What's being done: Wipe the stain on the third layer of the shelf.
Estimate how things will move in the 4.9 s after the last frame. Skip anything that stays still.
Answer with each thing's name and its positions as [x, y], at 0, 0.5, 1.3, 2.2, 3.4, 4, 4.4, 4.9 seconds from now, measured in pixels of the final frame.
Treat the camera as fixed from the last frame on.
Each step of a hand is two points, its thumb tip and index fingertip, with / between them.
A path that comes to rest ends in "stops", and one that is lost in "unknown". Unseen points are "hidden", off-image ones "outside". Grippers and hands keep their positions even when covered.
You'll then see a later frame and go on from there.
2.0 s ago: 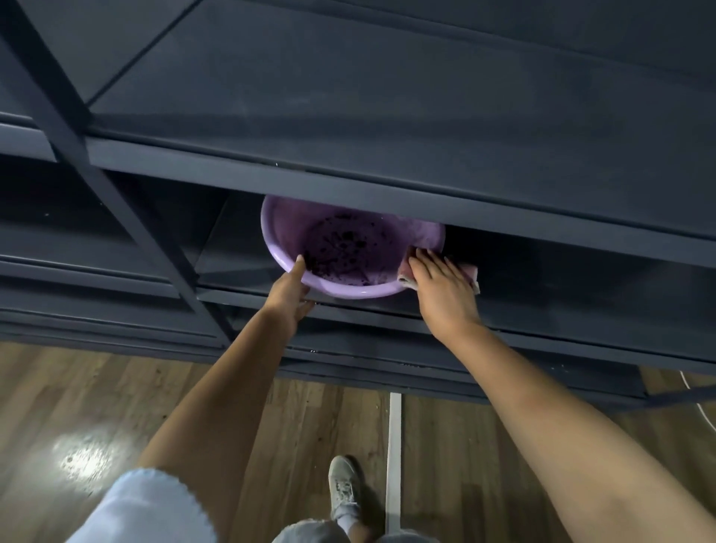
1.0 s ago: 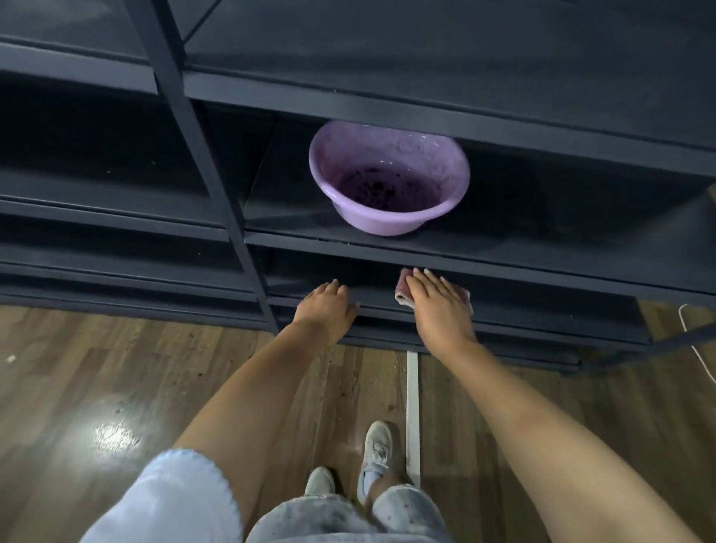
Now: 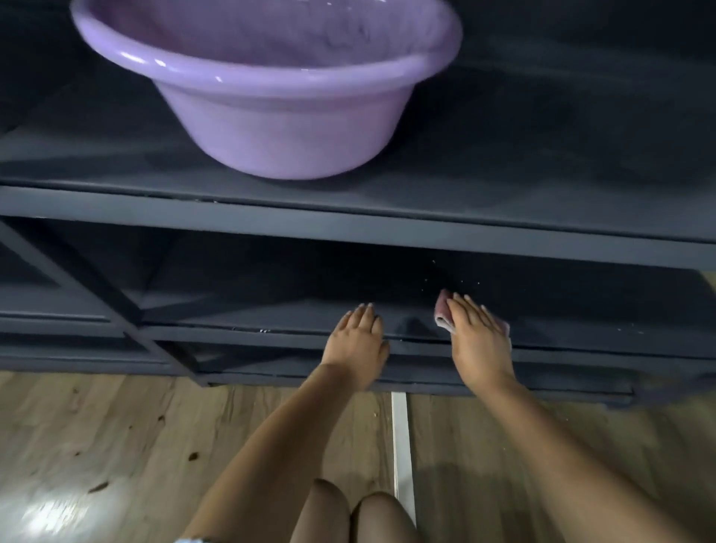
pink cleaning cloth: [468, 316] [473, 321] [473, 322] [494, 318] [557, 300] outside [668, 315] [616, 284]
left hand: [387, 334]/[377, 305] [438, 329]/[423, 303] [435, 330]/[431, 293] [451, 335]/[434, 319] [546, 340]/[521, 314] [622, 342]/[587, 320] [618, 339]/[578, 329] [602, 348]/[566, 323]
right hand: [462, 347]/[455, 311] [450, 327]/[455, 312] [448, 324]/[451, 312] [483, 317]/[482, 299] [545, 295]/[544, 281] outside [648, 309]/[648, 293] [611, 282]/[608, 276]

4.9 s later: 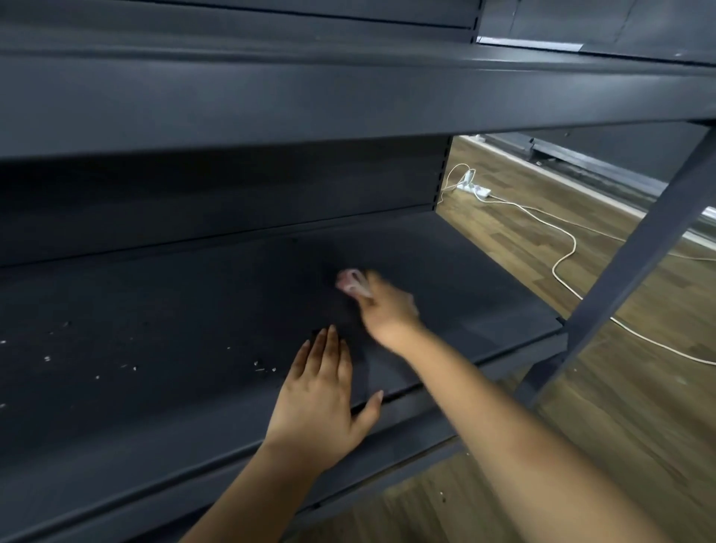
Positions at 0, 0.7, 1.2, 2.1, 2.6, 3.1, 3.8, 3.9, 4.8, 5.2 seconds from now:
pink cleaning cloth: [369, 290] [320, 306] [353, 287] [376, 269] [267, 296] [428, 272] [245, 281] [251, 276] [196, 284] [242, 266]
left hand: [371, 397]/[330, 372] [309, 371]/[268, 360] [227, 390]/[213, 327] [232, 385]/[221, 327] [237, 383]/[228, 325] [237, 389]/[235, 324] [238, 380]/[233, 320] [240, 379]/[231, 320] [237, 378]/[231, 320] [239, 371]/[227, 329]
right hand: [358, 288]/[360, 281] [292, 307]/[291, 283] [342, 288]/[347, 285] [366, 272]/[366, 265] [241, 304]/[232, 281] [412, 272]/[411, 260] [220, 288]/[213, 268] [232, 278]/[234, 270] [177, 295]/[172, 287] [225, 263]/[231, 259]

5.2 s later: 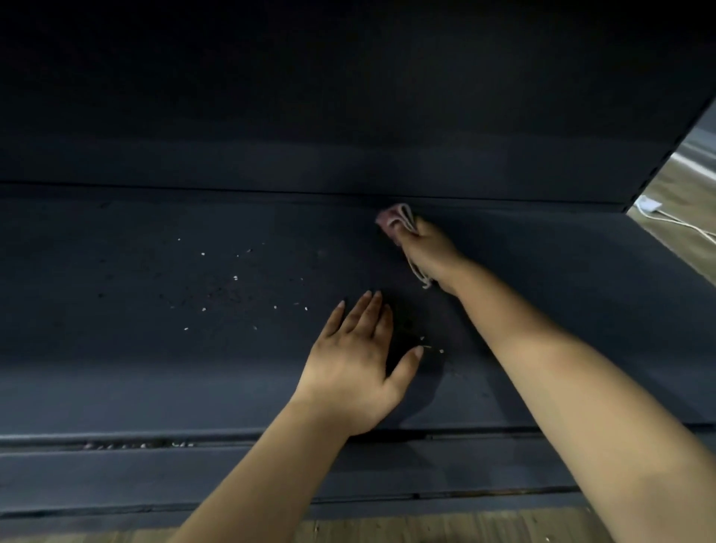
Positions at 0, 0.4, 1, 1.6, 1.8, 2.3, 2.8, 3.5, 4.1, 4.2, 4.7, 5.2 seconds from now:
pink cleaning cloth: [403, 233] [348, 249] [277, 285] [465, 325] [332, 317] [463, 346] [244, 337] [201, 324] [310, 273] [270, 270] [196, 305] [317, 271]
left hand: [423, 344]/[392, 294] [373, 358]/[358, 336] [190, 395]/[214, 312] [197, 398]/[220, 320] [196, 399]/[221, 317] [199, 399]/[219, 321] [157, 408]/[192, 327] [90, 399]/[85, 371] [95, 398]/[93, 363] [96, 398]/[94, 363] [91, 396]/[86, 355] [90, 391]/[79, 358]
right hand: [390, 225]/[390, 223] [320, 245]/[330, 236] [255, 286]/[264, 275] [430, 317]/[436, 307] [301, 314]/[307, 304] [430, 342]/[434, 319] [206, 336]/[222, 318] [161, 325]/[176, 306] [280, 273]/[288, 259] [237, 272]/[250, 258] [164, 308]/[177, 292] [286, 270]/[293, 252]

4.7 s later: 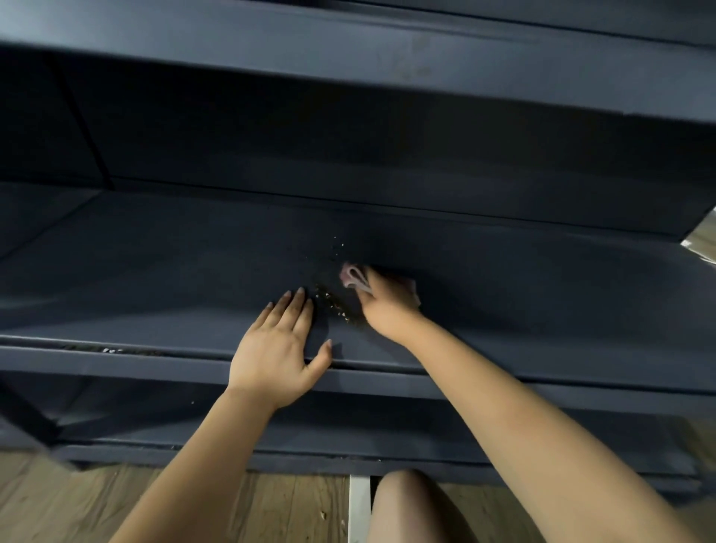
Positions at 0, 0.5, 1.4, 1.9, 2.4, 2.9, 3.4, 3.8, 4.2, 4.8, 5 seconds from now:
pink cleaning cloth: [375, 283] [451, 267] [453, 245] [326, 267] [400, 221] [307, 221] [288, 266] [287, 271] [309, 284] [360, 299] [275, 289]
left hand: [323, 337]/[297, 313] [319, 335]/[287, 316] [325, 330]/[291, 311] [326, 330]/[291, 314] [325, 333]/[295, 311] [325, 338]/[295, 307] [317, 337]/[287, 308] [229, 333]/[207, 317] [223, 336]/[209, 318] [228, 335]/[212, 321] [230, 335]/[215, 321]
right hand: [357, 283]/[356, 274] [428, 265]/[428, 253] [432, 243]/[437, 237] [311, 274]/[299, 259] [382, 216]/[387, 222] [287, 224]/[281, 226] [276, 267]/[275, 274] [274, 272]/[274, 274] [303, 283]/[307, 284] [340, 292]/[344, 297] [251, 287]/[259, 282]

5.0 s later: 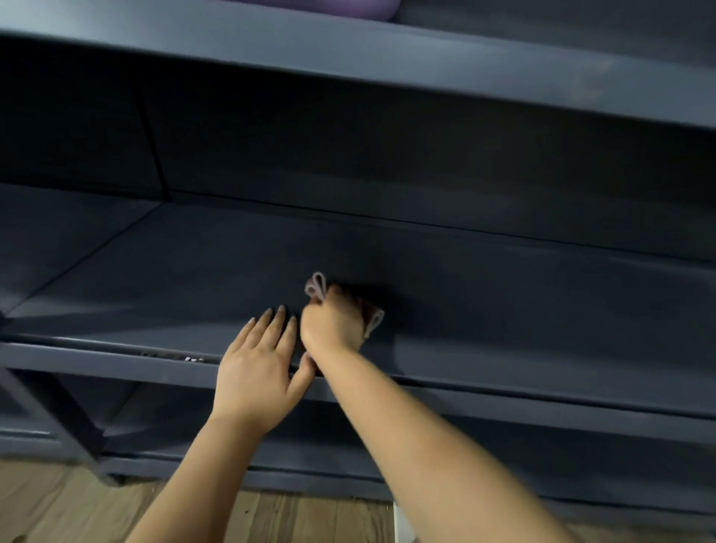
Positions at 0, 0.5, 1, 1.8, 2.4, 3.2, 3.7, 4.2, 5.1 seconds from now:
pink cleaning cloth: [342, 303] [423, 302] [313, 294] [318, 278] [396, 260] [324, 277] [373, 275] [338, 264] [329, 248]
left hand: [304, 348]/[281, 334] [293, 339]/[270, 326] [255, 333]/[232, 325] [253, 332]/[227, 323] [238, 324]/[209, 312] [241, 324]/[213, 309] [241, 323]/[213, 304] [225, 323]/[200, 307] [226, 321]/[199, 304]
right hand: [321, 301]/[325, 296] [407, 288]/[409, 297] [289, 294]/[297, 275] [300, 281]/[303, 277] [376, 259]/[379, 245] [310, 280]/[299, 262] [351, 276]/[351, 258] [325, 266]/[319, 257] [314, 248]/[315, 240]

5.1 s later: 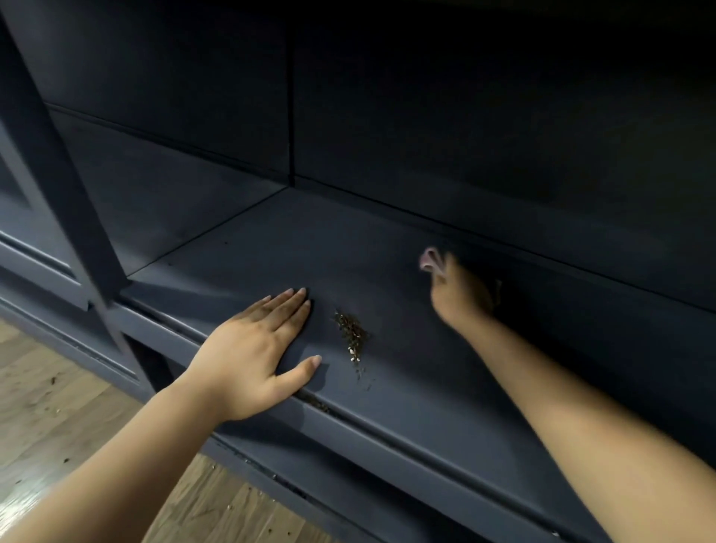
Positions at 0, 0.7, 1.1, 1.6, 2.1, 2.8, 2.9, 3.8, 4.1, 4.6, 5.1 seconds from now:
pink cleaning cloth: [453, 274] [407, 231] [338, 279] [412, 252] [315, 273] [311, 269] [316, 265] [376, 223] [348, 221] [298, 232] [341, 204]
left hand: [321, 344]/[296, 307] [321, 346]/[298, 309] [320, 342]/[295, 311] [278, 324]/[256, 300] [279, 322]/[254, 302] [278, 324]/[259, 300] [268, 310]/[251, 279] [231, 301]/[243, 246] [237, 300]/[247, 243] [260, 297]/[243, 264] [247, 302]/[240, 247]
right hand: [435, 271]/[436, 260] [383, 222]/[380, 224] [319, 291]/[305, 278] [390, 249]/[388, 236] [300, 288]/[278, 260] [301, 285]/[282, 255] [310, 277]/[289, 249] [354, 224]/[358, 224] [324, 221]/[330, 210] [286, 239]/[275, 231] [323, 203]/[328, 198]

